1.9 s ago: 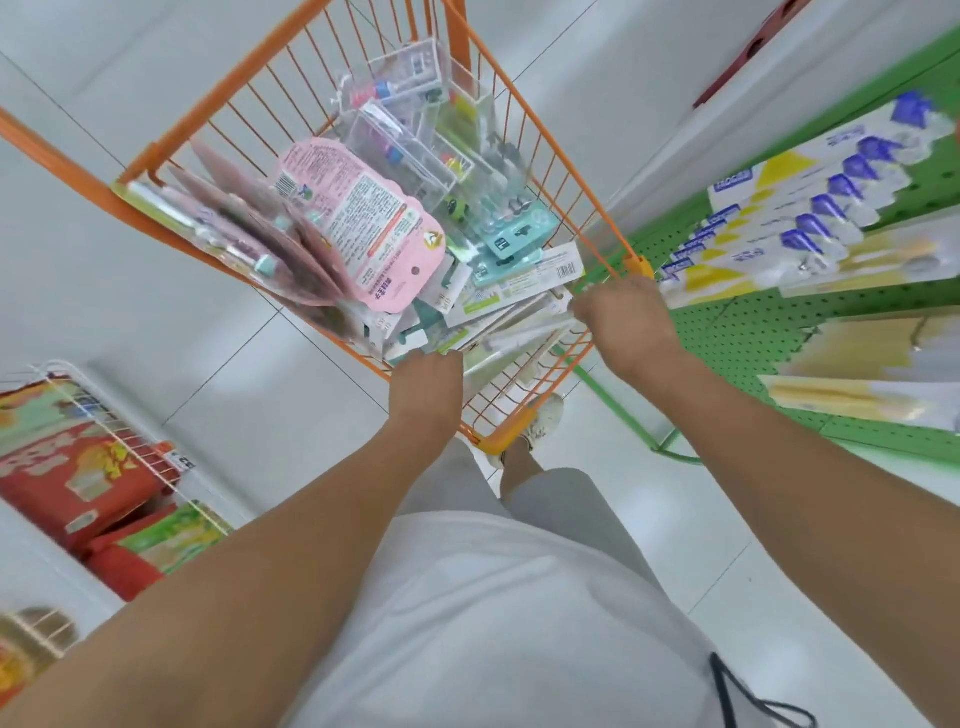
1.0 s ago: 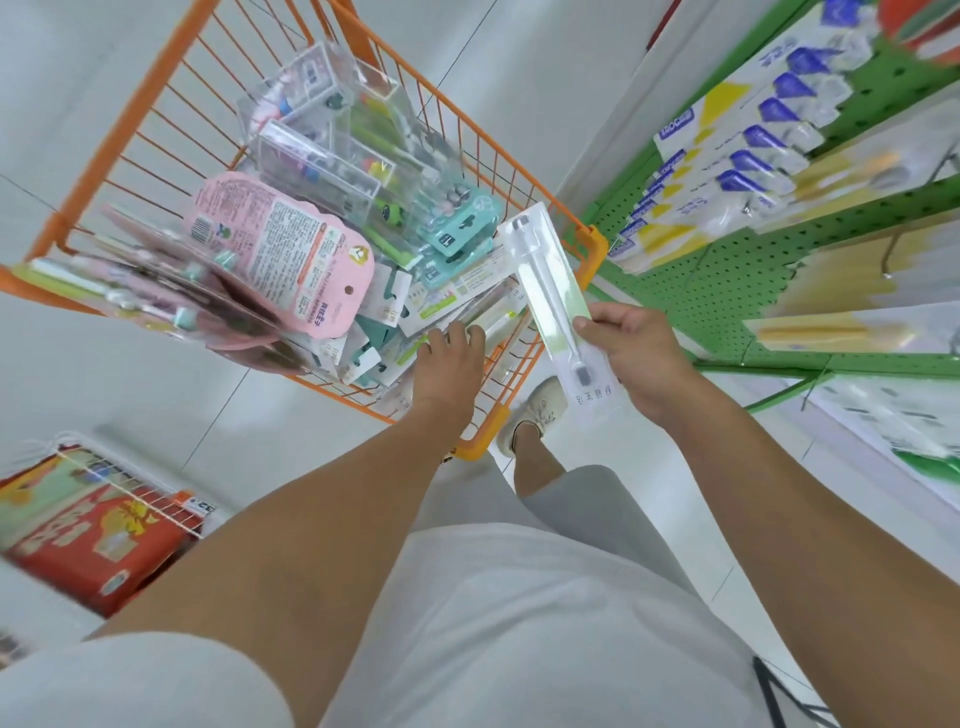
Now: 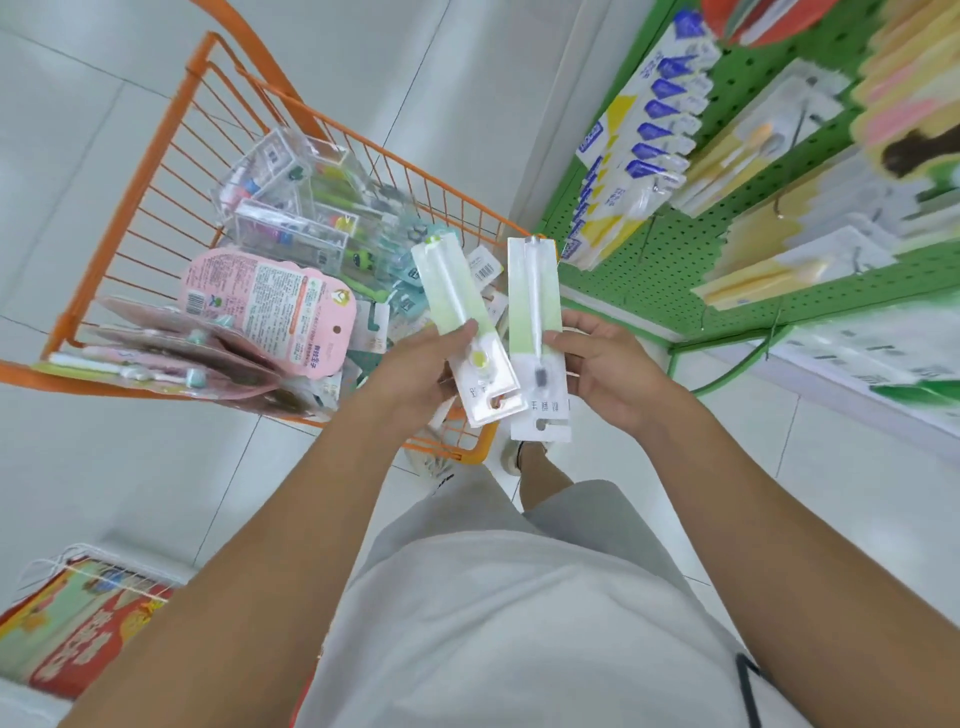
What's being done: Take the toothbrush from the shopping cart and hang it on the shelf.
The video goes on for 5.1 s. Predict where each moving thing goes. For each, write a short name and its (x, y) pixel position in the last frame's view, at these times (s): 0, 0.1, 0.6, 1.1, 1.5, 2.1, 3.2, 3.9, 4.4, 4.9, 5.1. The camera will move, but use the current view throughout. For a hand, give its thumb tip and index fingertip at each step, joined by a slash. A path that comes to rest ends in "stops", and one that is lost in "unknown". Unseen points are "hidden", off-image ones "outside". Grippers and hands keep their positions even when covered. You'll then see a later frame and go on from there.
black-bristled toothbrush pack: (535, 338) (554, 332) (726, 352) (917, 412) (889, 403) (851, 390) (889, 348) (880, 343) (928, 355) (893, 386) (890, 377)
yellow-bristled toothbrush pack: (465, 327) (498, 335) (694, 381) (915, 454) outside (905, 421) (944, 348) (953, 276) outside stops
left hand: (478, 330)/(486, 331) (511, 335)/(515, 335) (734, 415)/(701, 372) (913, 397)/(899, 387) outside/(950, 398) (877, 481)/(861, 447) (913, 382)/(906, 369) (904, 380)/(914, 360) outside/(948, 379) (900, 405)/(867, 394) (878, 398)/(852, 375)
right hand: (544, 339)/(536, 325) (561, 343)/(550, 333) (775, 393)/(735, 400) outside/(941, 450) outside outside (902, 345)/(955, 357) (952, 250)/outside outside (952, 375)/(940, 370) (938, 358)/(920, 356)

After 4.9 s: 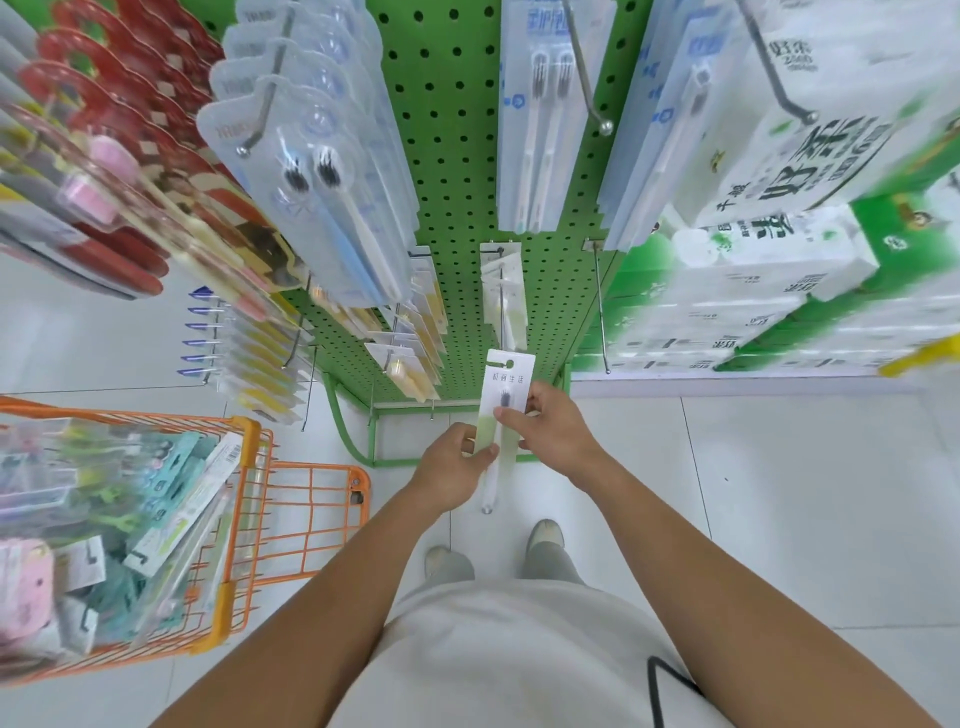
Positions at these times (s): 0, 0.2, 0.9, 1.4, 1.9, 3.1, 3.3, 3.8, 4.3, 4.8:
black-bristled toothbrush pack: (501, 425) (495, 419) (507, 319) hidden hidden hidden hidden hidden hidden hidden
pink-bristled toothbrush pack: hidden hidden hidden hidden hidden (51, 585) (35, 588) (195, 477) (457, 457) (444, 458)
yellow-bristled toothbrush pack: hidden hidden hidden hidden hidden (188, 552) (87, 542) (194, 479) (523, 442) (511, 409)
left hand: (494, 443)/(484, 441) (478, 445)/(473, 429) (363, 495)/(364, 489) (138, 620)/(123, 604) (114, 646)/(135, 610) (38, 586)/(38, 574) (18, 586)/(16, 574) (188, 468)/(192, 443) (468, 440)/(468, 421) (452, 437)/(451, 427)
right hand: (495, 409)/(505, 404) (486, 399)/(497, 396) (520, 377)/(534, 378) (165, 589)/(160, 563) (217, 537)/(202, 517) (227, 508)/(233, 522) (139, 513)/(142, 514) (241, 457)/(236, 448) (530, 420)/(538, 433) (513, 396)/(516, 410)

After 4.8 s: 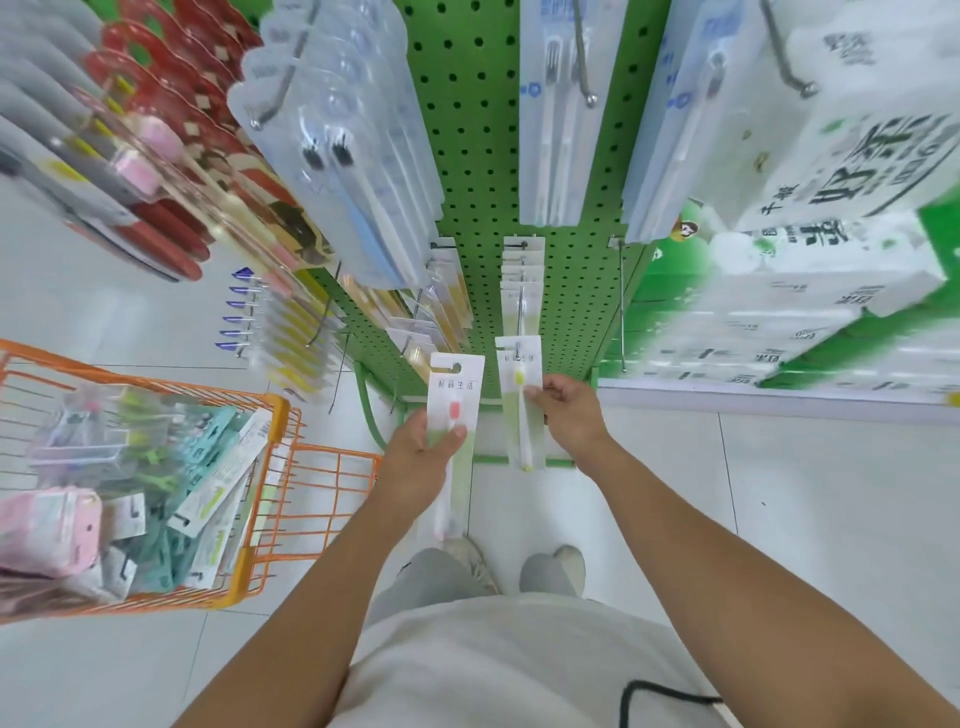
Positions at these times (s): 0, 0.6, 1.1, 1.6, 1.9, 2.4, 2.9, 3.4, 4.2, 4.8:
pink-bristled toothbrush pack: (451, 443) (457, 432) (498, 424) (514, 410) (517, 404) (508, 347) hidden hidden hidden hidden
yellow-bristled toothbrush pack: (522, 401) (520, 329) (520, 329) (520, 329) hidden hidden hidden hidden hidden hidden
blue-bristled toothbrush pack: hidden hidden hidden hidden hidden hidden hidden hidden (162, 545) (78, 549)
pink-bristled toothbrush pack: hidden hidden hidden hidden hidden hidden hidden hidden (225, 512) (214, 531)
left hand: (459, 422)/(460, 413) (468, 413)/(467, 413) (508, 419)/(493, 405) (468, 425)/(470, 416) (463, 433)/(463, 427) (380, 495)/(383, 490) (174, 557)/(169, 556) (197, 581)/(193, 564) (129, 572)/(144, 556) (25, 562)/(35, 563)
right hand: (527, 389)/(530, 403) (540, 342)/(545, 361) (517, 389)/(513, 398) (525, 386)/(531, 404) (530, 369)/(525, 380) (542, 370)/(542, 369) (215, 534)/(213, 521) (247, 499)/(212, 488) (235, 495)/(215, 501) (223, 545)/(212, 505)

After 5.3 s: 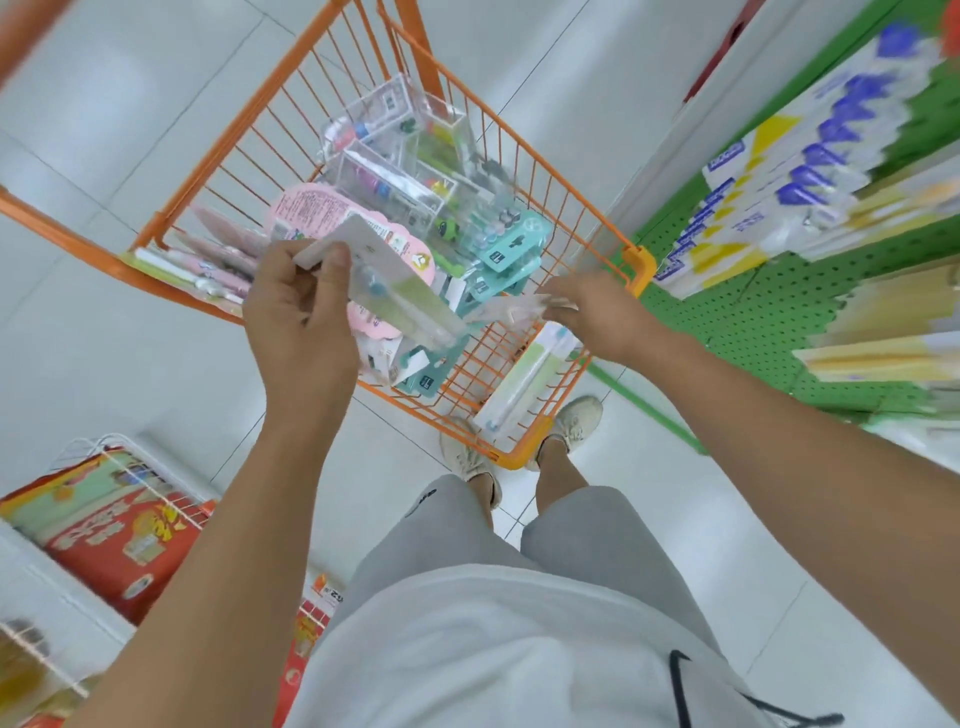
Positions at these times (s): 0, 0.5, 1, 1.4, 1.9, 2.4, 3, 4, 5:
blue-bristled toothbrush pack: (382, 285) outside outside outside outside outside outside outside outside
pink-bristled toothbrush pack: (510, 312) (916, 392) outside outside outside outside outside hidden hidden
left hand: (335, 242)/(340, 257) (910, 237)/(906, 281) outside outside outside outside outside outside/(950, 481) (613, 428)/(587, 414)
right hand: (551, 310)/(548, 308) (944, 356)/(924, 343) outside outside outside outside outside outside (716, 466)/(725, 464)

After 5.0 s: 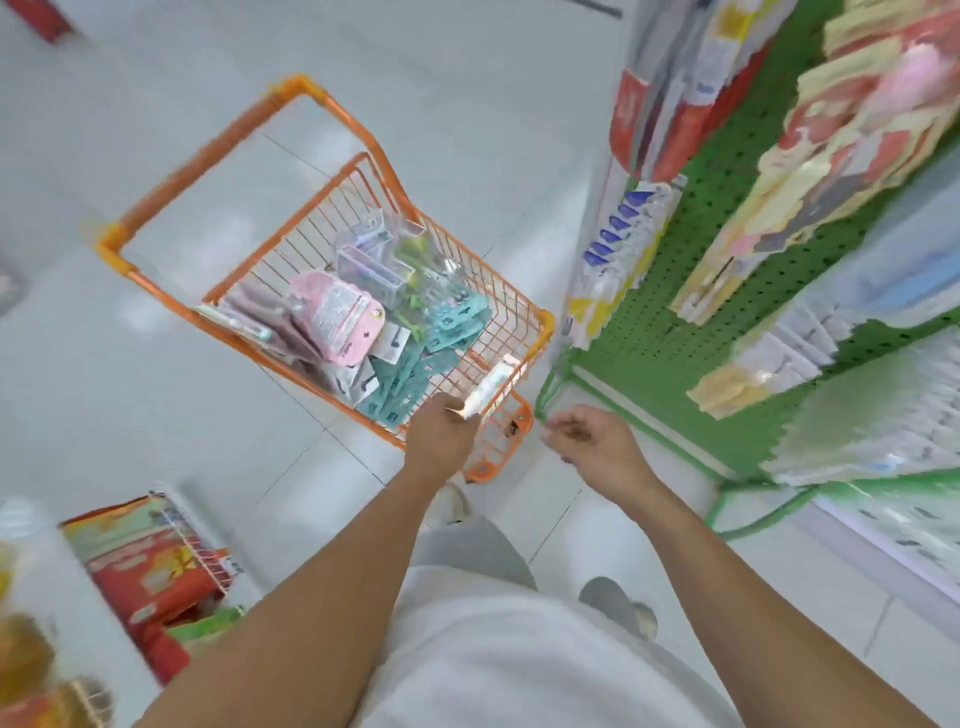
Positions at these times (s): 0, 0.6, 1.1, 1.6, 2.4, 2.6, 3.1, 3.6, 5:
blue-bristled toothbrush pack: (489, 387) (461, 418) (440, 384) (700, 412) (854, 510) (862, 489) (844, 493) (864, 500) (846, 529)
left hand: (477, 416)/(465, 410) (424, 415)/(422, 408) (444, 402)/(440, 385) (651, 463)/(632, 451) (809, 484)/(803, 480) (802, 485)/(799, 474) (802, 466)/(790, 446) (867, 448)/(855, 452) (856, 452)/(845, 471)
right hand: (542, 438)/(544, 434) (486, 403)/(467, 393) (461, 375)/(457, 373) (750, 407)/(744, 411) (893, 475)/(886, 501) (887, 471)/(887, 500) (894, 483)/(903, 519) (912, 479)/(926, 518) (925, 482)/(902, 506)

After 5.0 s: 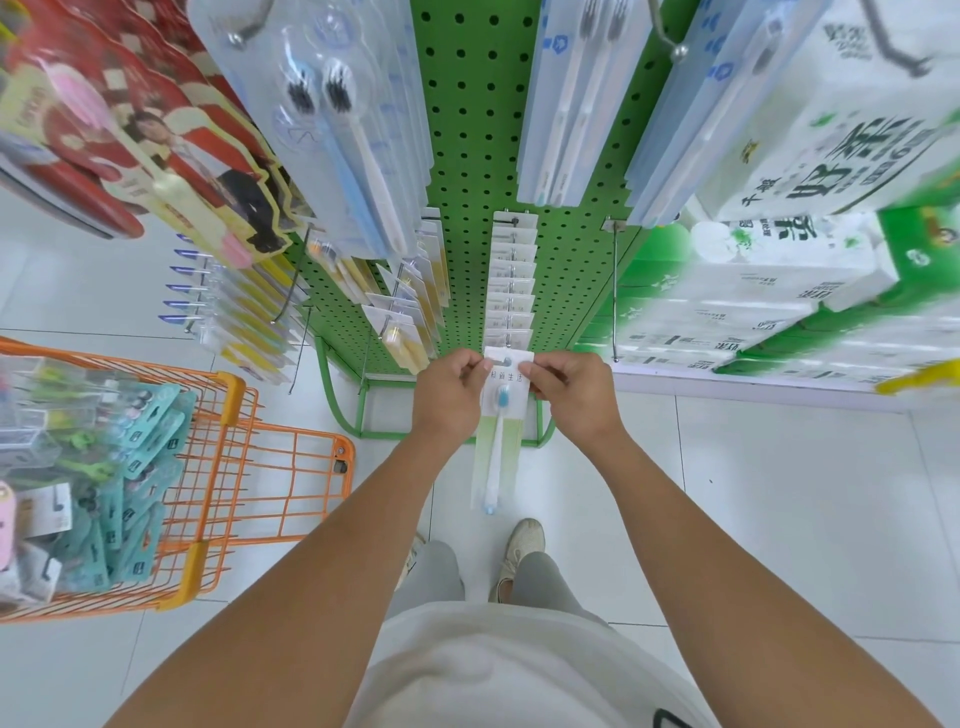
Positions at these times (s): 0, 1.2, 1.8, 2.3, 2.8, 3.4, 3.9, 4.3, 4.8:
orange shopping cart: (82, 473) (82, 473) (82, 473) (82, 473) (60, 466) (61, 519) (106, 584) (56, 676) (56, 676)
blue-bristled toothbrush pack: (499, 428) (502, 386) (501, 386) hidden hidden hidden hidden hidden hidden
pink children's toothbrush pack: (7, 522) (7, 522) (7, 522) (7, 522) (7, 522) (7, 522) (7, 522) (141, 590) (167, 586)
left hand: (484, 361)/(485, 380) (485, 349)/(482, 353) (464, 377)/(459, 383) (203, 545)/(189, 541) (159, 599)/(175, 593) (169, 709)/(167, 721) outside outside outside
right hand: (522, 360)/(530, 383) (524, 349)/(529, 353) (506, 386)/(520, 406) (267, 534)/(273, 514) (214, 552)/(202, 523) (233, 596)/(219, 570) (314, 616)/(314, 619) (26, 713)/(74, 644) (15, 673)/(30, 685)

